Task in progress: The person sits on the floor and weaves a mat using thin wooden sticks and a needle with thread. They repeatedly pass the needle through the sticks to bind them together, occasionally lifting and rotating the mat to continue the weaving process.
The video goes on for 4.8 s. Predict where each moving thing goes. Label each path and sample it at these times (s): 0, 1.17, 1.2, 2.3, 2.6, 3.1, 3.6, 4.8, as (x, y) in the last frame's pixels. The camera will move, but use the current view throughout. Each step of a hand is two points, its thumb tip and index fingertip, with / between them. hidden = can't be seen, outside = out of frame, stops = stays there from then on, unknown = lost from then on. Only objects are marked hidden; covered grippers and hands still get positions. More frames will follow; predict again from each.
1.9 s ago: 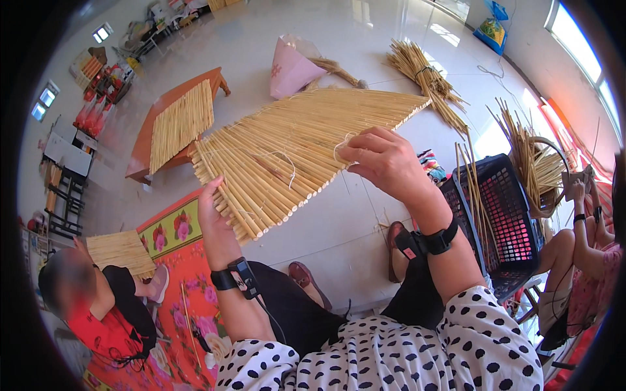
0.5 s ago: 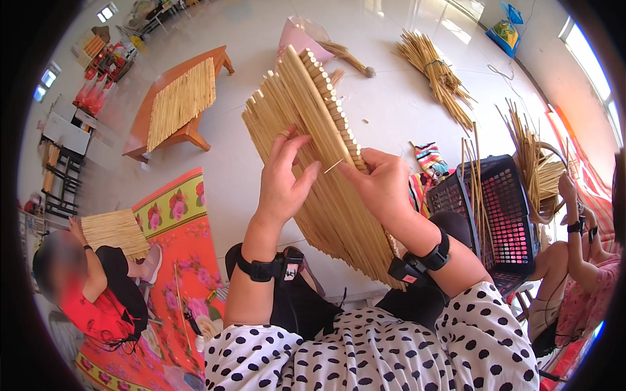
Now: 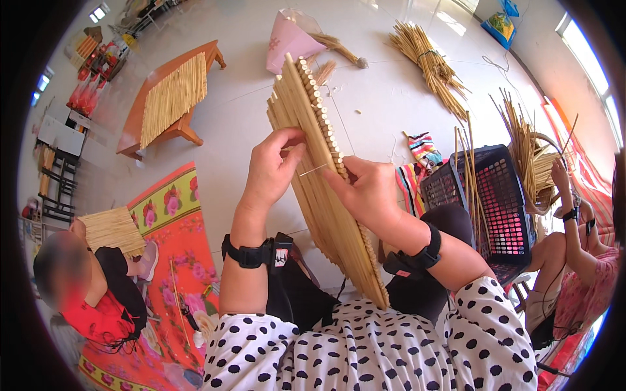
woven stick mat: (323, 181) (230, 254) (227, 256) (234, 270) (230, 265) (230, 268) (227, 261) (232, 241)
needle with white thread: (313, 170) hidden hidden (243, 310) (247, 304) (248, 308) (253, 302) (237, 297)
left hand: (301, 145)/(300, 133) (253, 297)/(250, 304) (251, 299)/(248, 306) (236, 325)/(225, 327) (241, 313)/(229, 318) (246, 315)/(236, 320) (249, 311)/(236, 316) (245, 324)/(233, 329)
right hand: (330, 171)/(351, 181) (272, 292)/(273, 278) (271, 293)/(272, 279) (261, 304)/(264, 301) (267, 299)/(271, 296) (266, 303)/(273, 303) (271, 296)/(276, 297) (282, 274)/(291, 276)

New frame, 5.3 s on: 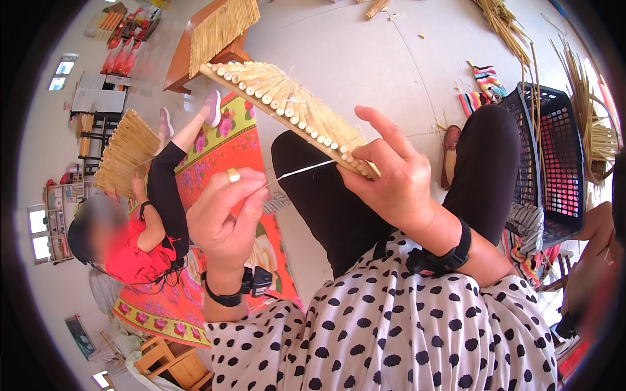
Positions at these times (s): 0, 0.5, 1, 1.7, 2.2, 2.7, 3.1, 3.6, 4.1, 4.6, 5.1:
woven stick mat: (301, 115) (308, 118) (328, 113) (314, 119) (308, 129) (299, 132) (280, 120) (331, 126) (356, 112) (355, 101) (357, 100)
needle with white thread: (272, 182) (304, 189) (257, 197) (242, 221) (234, 220) (233, 229) (246, 196) (283, 158) (314, 141) (371, 123) (371, 123)
left hand: (265, 191)/(256, 182) (274, 210)/(276, 196) (262, 201)/(246, 208) (248, 222)/(221, 234) (231, 223)/(210, 236) (228, 234)/(208, 246) (238, 204)/(211, 224) (268, 161)/(253, 168) (297, 143)/(292, 140) (358, 138)/(355, 129) (358, 139)/(356, 130)
right hand: (351, 160)/(365, 157) (342, 167)/(363, 138) (350, 162)/(361, 127) (333, 179)/(323, 140) (314, 195)/(301, 156) (311, 196)/(291, 160) (335, 171)/(317, 139) (372, 152)/(370, 128) (400, 142)/(398, 118) (403, 142)/(401, 116) (406, 145)/(403, 119)

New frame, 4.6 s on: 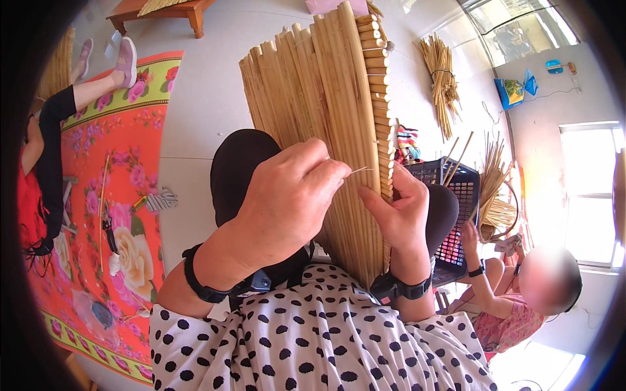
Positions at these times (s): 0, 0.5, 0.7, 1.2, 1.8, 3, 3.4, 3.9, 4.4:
woven stick mat: (328, 132) (328, 131) (327, 132) (328, 132) (328, 132) (324, 134) (324, 134) (314, 140) (263, 140)
needle with white thread: (358, 170) (356, 169) (357, 169) (356, 170) (356, 171) (355, 172) (353, 173) (348, 181) (270, 210)
right hand: (362, 190)/(367, 166) (362, 193)/(367, 168) (361, 193)/(365, 166) (361, 194)/(366, 166) (362, 194)/(366, 168) (360, 197)/(364, 169) (358, 198)/(362, 169) (352, 206)/(355, 180) (311, 223)/(309, 178)

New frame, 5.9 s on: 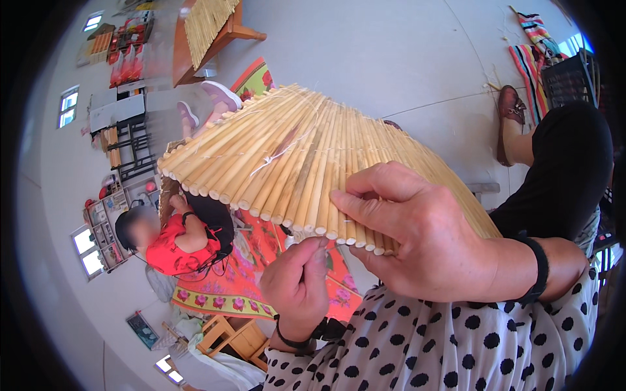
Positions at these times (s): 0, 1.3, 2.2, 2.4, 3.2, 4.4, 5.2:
woven stick mat: (328, 166) (328, 161) (338, 152) (336, 152) (343, 157) (347, 163) (314, 172)
left hand: (316, 248)/(315, 240) (312, 242)/(314, 233) (317, 225)/(318, 225) (311, 220)/(294, 217) (297, 217)/(281, 215) (308, 202)/(278, 208) (260, 162)/(260, 124)
right hand: (367, 247)/(340, 199) (359, 245)/(335, 199) (363, 237)/(341, 196) (355, 232)/(333, 195) (347, 230)/(326, 197) (353, 239)/(331, 213) (380, 202)/(350, 173)

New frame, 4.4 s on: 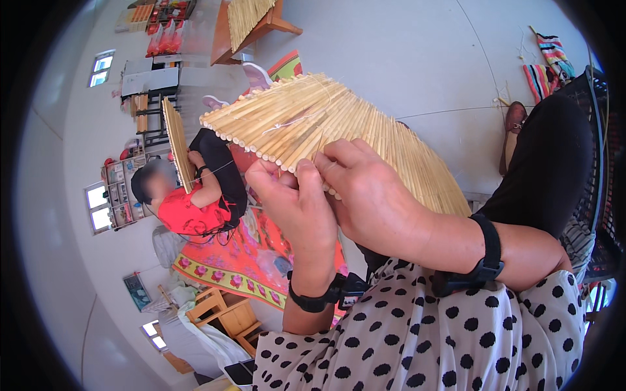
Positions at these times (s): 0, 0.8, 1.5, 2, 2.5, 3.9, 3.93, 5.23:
woven stick mat: (337, 132) (313, 138) (381, 45) (467, 47) (485, 66) (427, 3) (427, 4) (504, 130)
needle with white thread: hidden hidden (341, 17) outside (495, 38) hidden hidden (539, 100)
left hand: (304, 157)/(280, 159) (274, 126)/(277, 95) (318, 85)/(299, 84) (438, 74)/(435, 67) (497, 182)/(501, 125) (433, 175)/(455, 181) (432, 175)/(454, 181) (500, 254)/(528, 180)
right hand: (335, 194)/(320, 167) (363, 171)/(341, 141) (419, 103)/(411, 75) (458, 35)/(448, 48) (497, 71)/(497, 71) (543, 258)/(561, 168) (542, 259)/(560, 172) (558, 166)/(547, 141)

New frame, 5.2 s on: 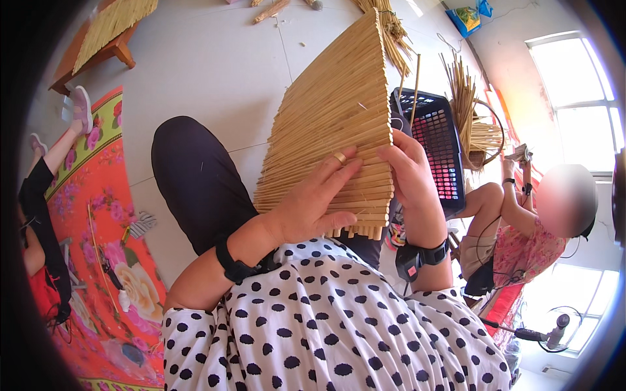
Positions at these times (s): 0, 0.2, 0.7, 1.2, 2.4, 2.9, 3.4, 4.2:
woven stick mat: (331, 132) (331, 128) (326, 122) (323, 123) (319, 121) (315, 123) (301, 103) (304, 101)
needle with white thread: (362, 106) (363, 110) (354, 104) (352, 116) hidden (348, 127) hidden hidden
left hand: (356, 221)/(357, 163) (352, 233)/(360, 180) (357, 231)/(373, 167) (359, 239)/(374, 175) (363, 249)/(380, 191) (362, 239)/(374, 184) (298, 132)/(299, 114) (286, 127)/(278, 123)
right hand: (380, 146)/(366, 135) (380, 150)/(367, 136) (388, 104)/(373, 131) (375, 111)/(374, 137) (377, 128)/(385, 152) (367, 119)/(377, 141) (327, 111)/(339, 131) (305, 129)/(323, 146)

